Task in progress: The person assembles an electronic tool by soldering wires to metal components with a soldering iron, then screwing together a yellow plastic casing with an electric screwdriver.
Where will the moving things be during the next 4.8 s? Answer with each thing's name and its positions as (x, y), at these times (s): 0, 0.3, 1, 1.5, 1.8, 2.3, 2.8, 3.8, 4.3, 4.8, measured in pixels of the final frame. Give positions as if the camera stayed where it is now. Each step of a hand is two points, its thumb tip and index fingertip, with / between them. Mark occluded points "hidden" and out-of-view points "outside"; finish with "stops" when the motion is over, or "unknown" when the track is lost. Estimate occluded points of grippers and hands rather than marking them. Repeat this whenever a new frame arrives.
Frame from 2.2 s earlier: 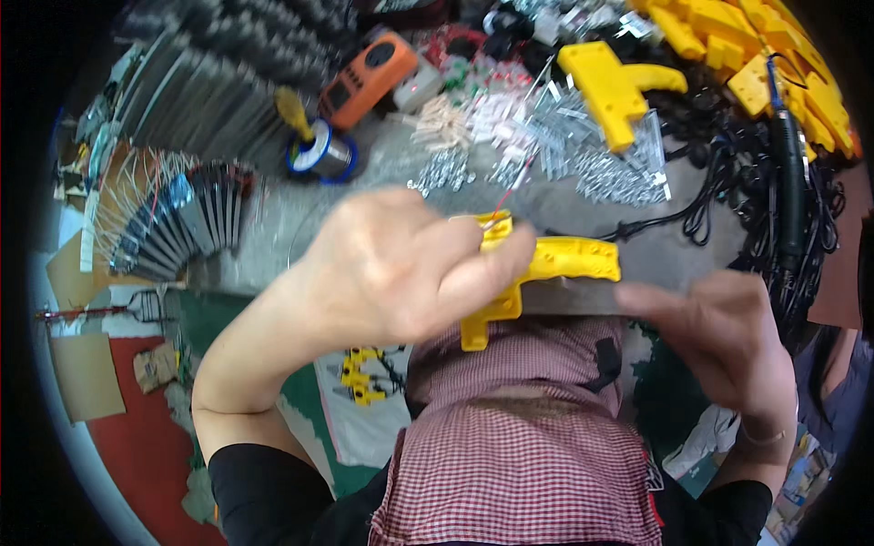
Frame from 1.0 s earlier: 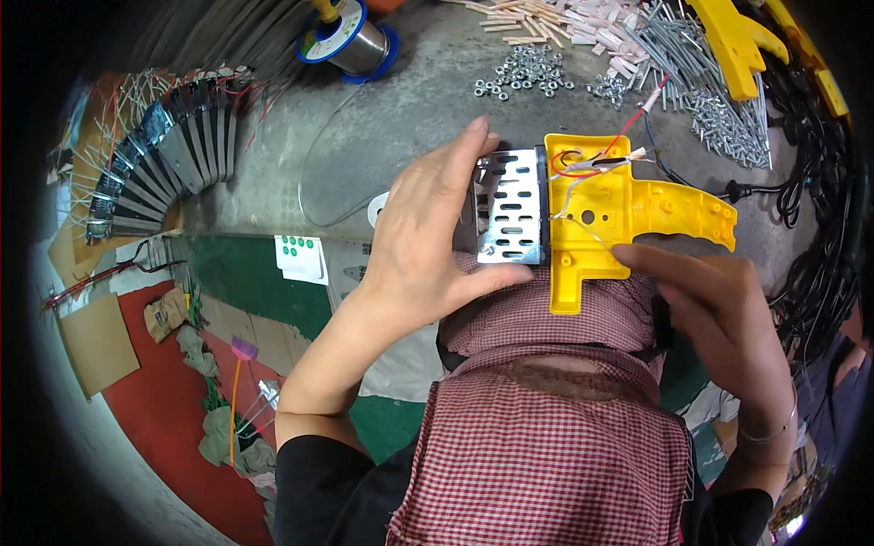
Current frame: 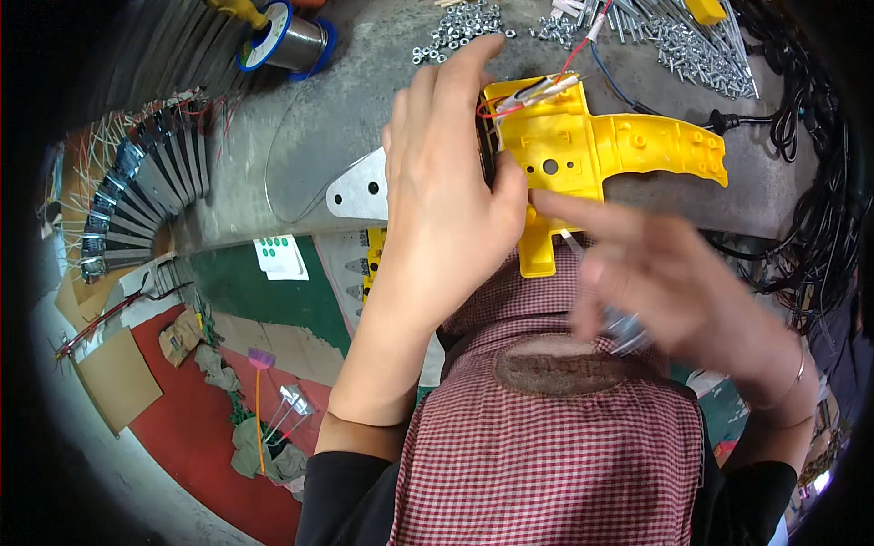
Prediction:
yellow casing half with metal heating plate: (503, 153) (504, 146) (501, 170) (510, 159) (510, 153) (498, 142) (509, 127) (504, 136) (487, 142) (487, 142)
white and metal thermostat switch: (623, 329) (562, 336) (564, 352) (591, 267) (554, 224) (519, 161) (530, 149) (549, 143) stops
strand of solder wire: (266, 164) (266, 164) (266, 164) (266, 164) (266, 164) (266, 164) (266, 164) (266, 164) (266, 164) (273, 187)
left hand: (495, 154)/(491, 50) (487, 150)/(481, 49) (494, 281)/(513, 220) (546, 275)/(572, 196) (546, 263)/(519, 153) (566, 284)/(612, 224) (556, 274)/(603, 206) (547, 272)/(566, 210) (443, 206)/(447, 173) (373, 161)/(373, 154)
right hand: (580, 263)/(539, 207) (551, 327)/(535, 237) (562, 314)/(541, 234) (592, 324)/(590, 212) (604, 259)/(567, 182) (582, 188)/(552, 133) (592, 175)/(563, 114) (634, 112)/(618, 57) (649, 60)/(633, 23) unknown

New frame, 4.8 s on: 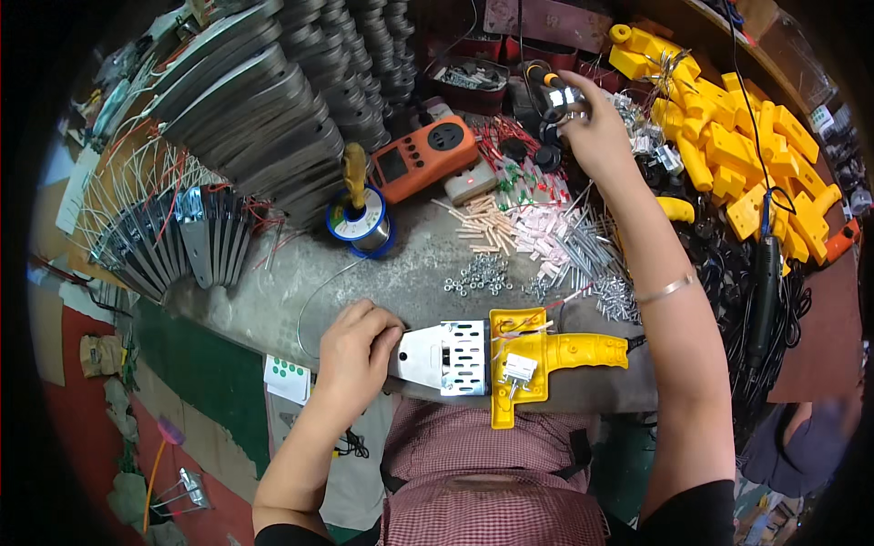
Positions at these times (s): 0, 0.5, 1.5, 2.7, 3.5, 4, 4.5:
black and orange soldering iron: (553, 85) (707, 121) (624, 298) (625, 296) (620, 299) (628, 305) (629, 306)
strand of solder wire: (302, 311) (339, 286) (354, 340) (315, 312) stops
left hand: (391, 330)/(393, 324) (436, 348)/(460, 335) (470, 325)/(494, 297) (520, 328)/(530, 308) (518, 322)/(520, 311) stops
right hand: (562, 119)/(559, 76) (721, 157)/(708, 122) (668, 269)/(646, 274) (668, 267)/(645, 272) (663, 268)/(644, 273) (674, 276)/(654, 278) (673, 276)/(654, 274)

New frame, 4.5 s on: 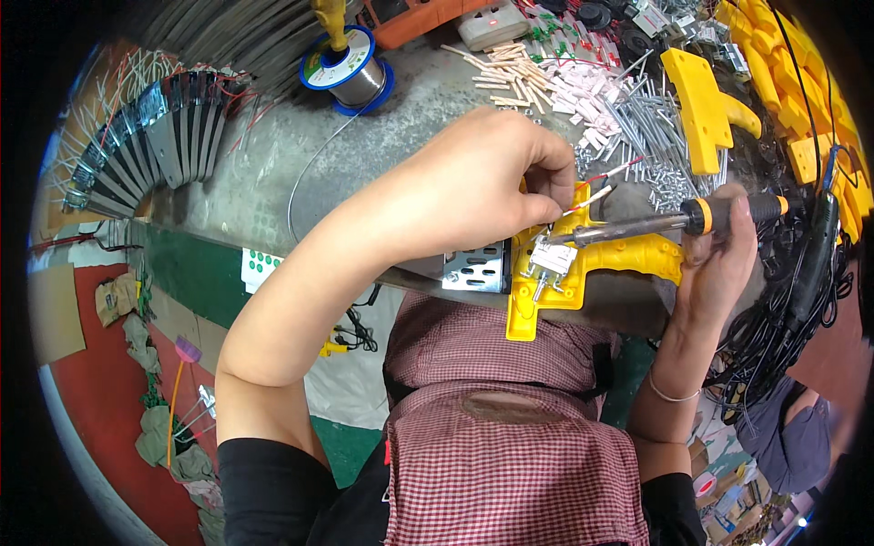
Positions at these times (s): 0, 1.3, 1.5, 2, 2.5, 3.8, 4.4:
black and orange soldering iron: (683, 218) (696, 231) stops
strand of solder wire: (291, 202) (291, 202) (291, 202) (291, 202) (291, 202) (291, 202) (281, 184)
left hand: (543, 213)/(550, 197) (543, 210)/(546, 199) (544, 209)/(547, 198) (544, 211)/(548, 196) (544, 212)/(548, 198) (546, 226)/(547, 211) (384, 209)/(395, 197)
right hand: (739, 197)/(716, 188) (756, 210)/(732, 215) (756, 209)/(731, 214) (755, 211)/(731, 214) (754, 210)/(731, 212) (757, 216)/(732, 211) (756, 219)/(730, 217)

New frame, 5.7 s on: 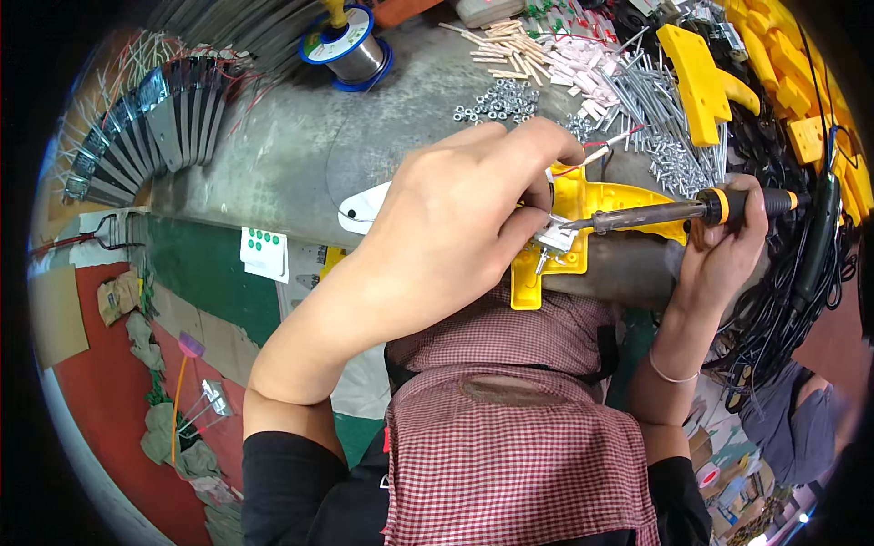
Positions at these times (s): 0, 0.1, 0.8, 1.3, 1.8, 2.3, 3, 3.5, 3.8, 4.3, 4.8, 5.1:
black and orange soldering iron: (695, 207) (696, 207) (687, 206) (688, 206) (689, 204) (704, 210) (704, 213) (758, 212) outside hidden hidden hidden
strand of solder wire: (328, 171) (329, 169) (303, 175) stops
black power cord with red and blue leads: hidden hidden (625, 150) (614, 150) (614, 168) (611, 151) (614, 157) (605, 176) (669, 199) (644, 178) (617, 158) (617, 154)
left hand: (527, 208)/(570, 157) (530, 212)/(572, 162) (631, 141)/(620, 125) (538, 116)/(547, 112) (574, 190)/(570, 150) (577, 205)/(578, 168) (583, 207)/(585, 171) (573, 200)/(581, 169) (572, 211)/(577, 180) (584, 201)/(594, 167) (578, 201)/(591, 169) (575, 197)/(589, 161)
right hand: (757, 191)/(729, 186) (759, 192)/(730, 187) (749, 191)/(724, 185) (749, 190)/(723, 182) (750, 185)/(726, 181) (764, 197)/(738, 189) (764, 200)/(741, 195) (817, 195)/(797, 186) unknown

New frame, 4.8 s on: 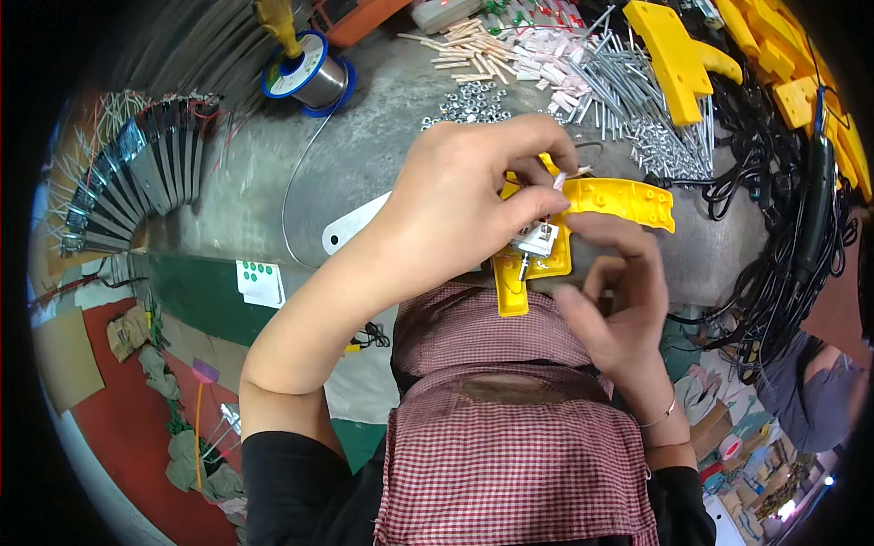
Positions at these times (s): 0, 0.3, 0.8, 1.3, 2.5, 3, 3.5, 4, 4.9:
white and metal thermostat switch: (535, 239) (532, 235) (532, 239) (533, 243) (519, 248) stops
black power cord with red and blue leads: (590, 147) (589, 143) (586, 146) (586, 149) (570, 167) stops
left hand: (552, 199)/(561, 164) (549, 195)/(559, 156) (550, 200)/(565, 154) (549, 201)/(562, 144) (530, 227)/(536, 210) (530, 228)/(536, 216) (516, 227)/(530, 214) (505, 192)/(509, 168) (503, 221)/(510, 204)
right hand: (553, 289)/(586, 226) (531, 290)/(561, 224) (538, 278)/(559, 222) (539, 280)/(592, 163) (524, 274)/(545, 233) (528, 278)/(551, 235) (526, 273)/(547, 234) stops

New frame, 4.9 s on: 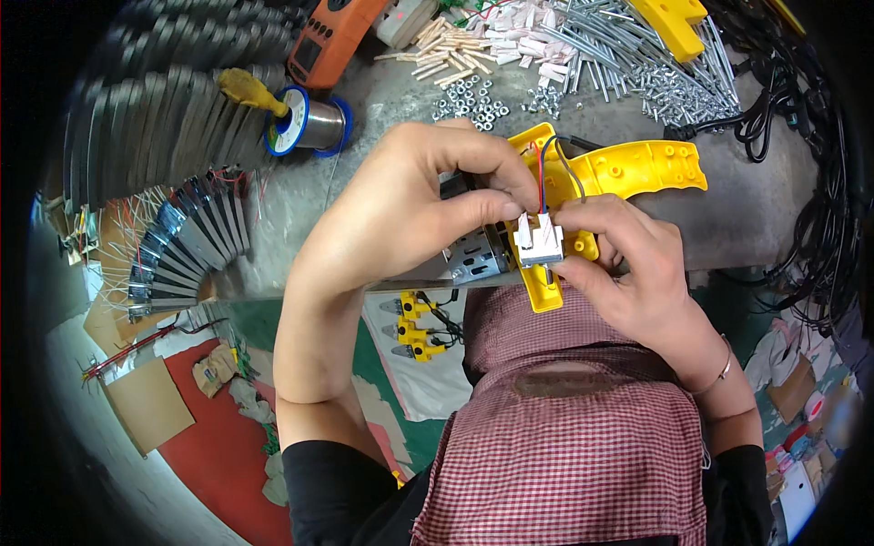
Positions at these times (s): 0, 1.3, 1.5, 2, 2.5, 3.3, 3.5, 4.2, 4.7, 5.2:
yellow casing half with metal heating plate: (505, 239) (502, 215) (499, 216) (503, 216) (521, 198) (529, 191) (525, 189) (522, 187) (512, 242) (512, 242)
white and metal thermostat switch: (539, 244) (546, 240) (546, 240) (546, 240) (539, 232) (526, 223) (522, 218) (539, 210) (532, 223) (519, 207)
left hand: (516, 221)/(521, 202) (500, 293)/(454, 181) (501, 285)/(456, 174) (497, 278)/(459, 177) (550, 309)/(558, 290) (561, 308)/(559, 294) (557, 306)/(558, 291) (563, 299)/(552, 288) (484, 227)/(513, 180) (472, 233)/(499, 164)
right hand: (563, 266)/(565, 222) (593, 103)/(600, 93) (608, 97)/(614, 85) (606, 93)/(606, 79) (548, 240)/(578, 195) (573, 249)/(556, 189) (563, 230)/(540, 181) (591, 219)/(541, 181) (579, 239)/(556, 201) (573, 228)/(540, 200)

